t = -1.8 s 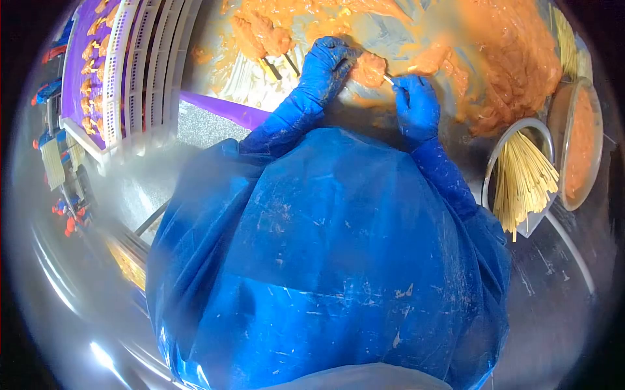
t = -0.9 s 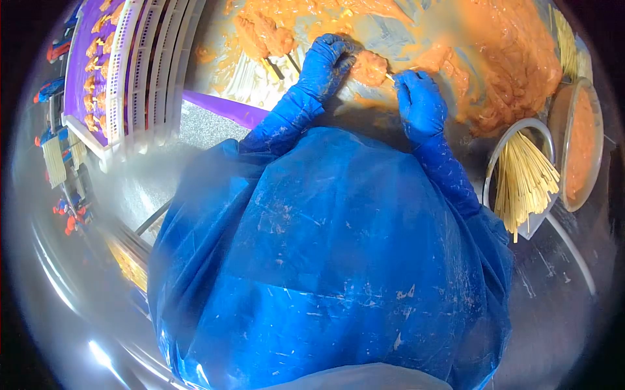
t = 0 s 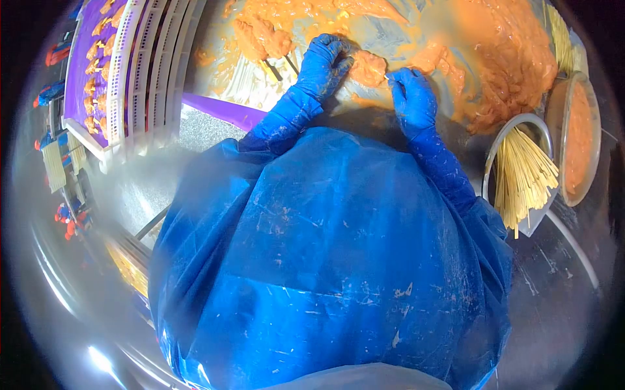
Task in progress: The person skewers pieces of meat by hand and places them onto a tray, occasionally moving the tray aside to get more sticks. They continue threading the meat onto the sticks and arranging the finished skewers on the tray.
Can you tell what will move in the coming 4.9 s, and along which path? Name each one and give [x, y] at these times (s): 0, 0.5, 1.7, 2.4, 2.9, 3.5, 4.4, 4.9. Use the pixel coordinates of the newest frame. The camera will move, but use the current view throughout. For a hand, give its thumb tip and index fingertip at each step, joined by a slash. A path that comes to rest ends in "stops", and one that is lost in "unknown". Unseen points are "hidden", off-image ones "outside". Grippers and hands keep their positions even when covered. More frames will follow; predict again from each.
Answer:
marinated meat piece: [366, 68] [368, 68] [373, 71] [378, 73] [385, 77] [384, 74] [380, 69] [380, 69]
bamboo skewer stick: [387, 77] [390, 80] [391, 79] [403, 85] [420, 104] [426, 104] [411, 92] [410, 95]
left hand: [350, 62]/[346, 51] [353, 63]/[348, 51] [357, 60]/[357, 51] [357, 59]/[356, 55] [362, 61]/[358, 54] [405, 93]/[408, 84] [409, 100]/[408, 98] [406, 96]/[408, 97]
right hand: [395, 83]/[393, 77] [397, 86]/[393, 77] [397, 86]/[395, 78] [411, 94]/[408, 88] [439, 124]/[439, 120] [443, 141]/[444, 135] [418, 89]/[420, 86] [419, 87]/[422, 86]

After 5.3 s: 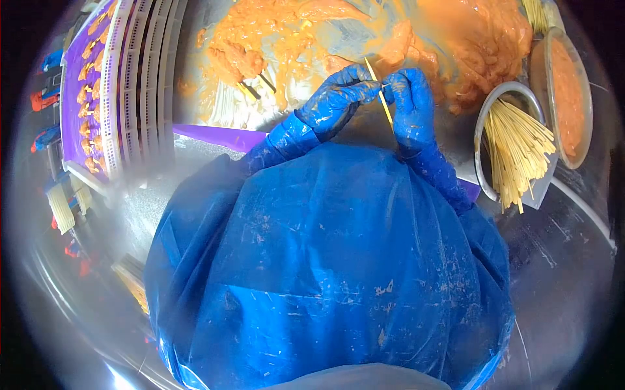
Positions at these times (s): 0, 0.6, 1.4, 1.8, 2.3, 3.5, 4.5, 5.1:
marinated meat piece: [338, 64] [338, 64] [338, 64] [338, 64] [374, 81] [363, 80] [355, 77] [353, 76]
bamboo skewer stick: [380, 93] [377, 102] [358, 105] [386, 115] [406, 104] [395, 92] [388, 88] [382, 84]
left hand: [374, 89]/[378, 83] [360, 78]/[365, 75] [335, 85]/[339, 85] [376, 108]/[381, 108] [370, 82]/[379, 72] [353, 81]/[361, 65] [341, 77]/[345, 59] [343, 77]/[347, 60]
right hand: [393, 78]/[391, 81] [409, 76]/[399, 82] [441, 205]/[445, 197] [399, 151]/[396, 137] [431, 128]/[429, 117] [417, 108]/[413, 99] [404, 99]/[403, 95] [399, 93]/[398, 91]

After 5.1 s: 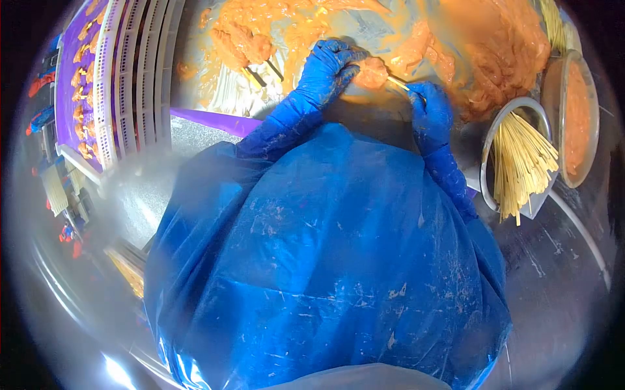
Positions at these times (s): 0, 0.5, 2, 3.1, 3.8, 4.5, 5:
marinated meat piece: [369, 72] [366, 70] [364, 69] [313, 32] [265, 33] stops
bamboo skewer stick: [396, 83] [394, 83] [396, 85] [361, 84] [293, 55] stops
marinated meat piece: hidden hidden hidden hidden [376, 26] [379, 62] [388, 74]
left hand: [357, 71]/[363, 54] [349, 65]/[345, 49] [355, 66]/[356, 34] [372, 99]/[374, 55] [360, 42]/[367, 37] [360, 64]/[372, 47] [378, 78]/[387, 70]
right hand: [413, 94]/[413, 91] [403, 93]/[404, 89] [407, 97]/[407, 91] [364, 93]/[359, 87] [453, 137]/[450, 124] [496, 139]/[495, 132] [437, 118]/[435, 110]

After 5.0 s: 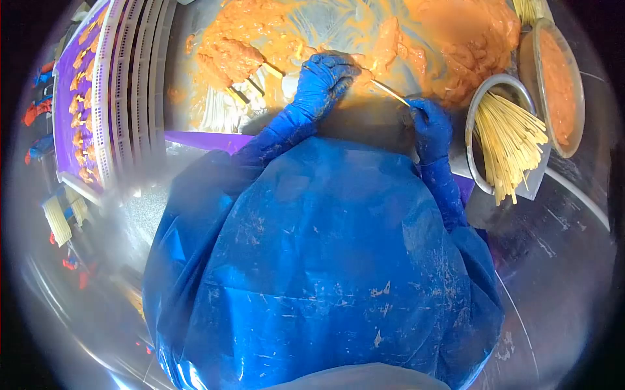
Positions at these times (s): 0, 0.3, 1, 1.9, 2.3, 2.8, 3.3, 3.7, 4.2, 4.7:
marinated meat piece: [360, 75] [361, 74] [359, 75] [354, 73] [347, 72] [342, 70] [340, 68] [340, 70] [350, 82] [312, 58]
bamboo skewer stick: [390, 92] [387, 92] [378, 88] [368, 83] [367, 83] [366, 81] [364, 88] [358, 89] [368, 97] [348, 88]
left hand: [351, 81]/[358, 72] [352, 81]/[359, 72] [352, 83]/[361, 69] [341, 79]/[345, 66] [331, 76]/[334, 64] [326, 69]/[327, 54] [321, 71]/[326, 61] [324, 72]/[329, 62] [356, 100]/[357, 60] [346, 101]/[349, 63]
right hand: [415, 110]/[412, 103] [411, 108]/[408, 102] [395, 98]/[394, 91] [380, 89]/[377, 82] [379, 89]/[377, 84] [371, 87]/[373, 81] [376, 98]/[378, 96] [364, 96]/[367, 96] [379, 103]/[378, 104] [358, 92]/[353, 90]

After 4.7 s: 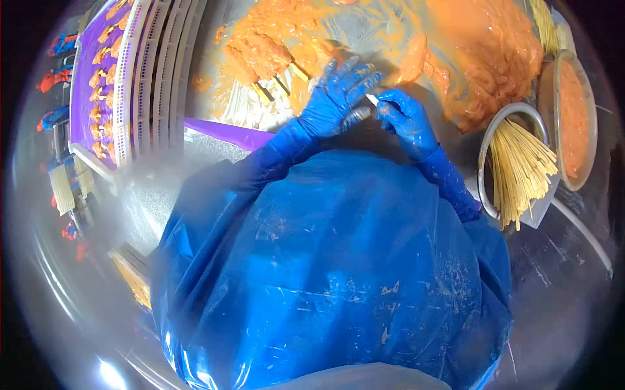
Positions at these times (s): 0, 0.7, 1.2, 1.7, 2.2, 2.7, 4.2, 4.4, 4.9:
marinated meat piece: [342, 66] [377, 91] [377, 92] [370, 94] [314, 51] [249, 86] [53, 150] stops
bamboo skewer stick: [373, 99] [405, 111] [408, 114] [415, 119] [384, 70] [354, 80] [98, 112] stops
left hand: [369, 112]/[377, 76] [350, 81]/[356, 74] [344, 88]/[352, 74] [352, 108]/[360, 83] [299, 100]/[304, 84] [237, 73]/[253, 54] [110, 213]/[109, 204] [90, 210]/[92, 197] [79, 189]/[79, 177]
right hand: [382, 105]/[377, 103] [414, 115]/[413, 115] [417, 119]/[416, 121] [419, 124]/[417, 123] [377, 83]/[373, 87] [319, 105]/[319, 102] [67, 137]/[71, 135] [44, 120]/[50, 112] [262, 86]/[276, 80]

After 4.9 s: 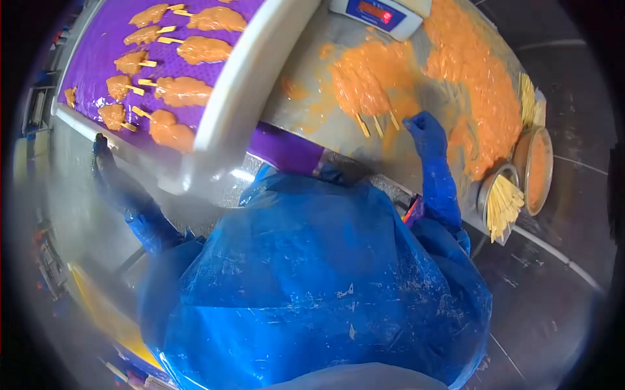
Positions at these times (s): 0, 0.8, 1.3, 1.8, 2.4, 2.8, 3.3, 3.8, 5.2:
marinated meat piece: [376, 90] [344, 81] [355, 30] outside [130, 15] [128, 15] outside [143, 0] [105, 13]
bamboo skewer stick: [394, 120] [355, 106] [363, 70] outside [147, 9] [141, 9] outside outside [122, 3]
marinated meat piece: [71, 96] [71, 96] [71, 96] [71, 96] [71, 96] [71, 96] [71, 96] [71, 96] [106, 68]
finished meat skewer: [347, 96] [318, 88] [319, 43] [143, 2] [103, 44] [116, 42] [115, 42] [117, 43] [122, 39]
finished meat skewer: [364, 96] [331, 87] [321, 36] outside [73, 51] stops
left hand: [98, 158]/[99, 140] [335, 113]/[336, 114] [316, 85]/[317, 86] outside [91, 47]/[96, 35] [109, 52]/[112, 36] [110, 49]/[113, 36] [114, 48]/[115, 37] [96, 79]/[98, 56]
right hand: [405, 124]/[413, 123] [352, 109]/[350, 115] [337, 75]/[335, 77] outside [144, 14]/[146, 16] [137, 10]/[141, 13] outside outside [107, 49]/[105, 38]

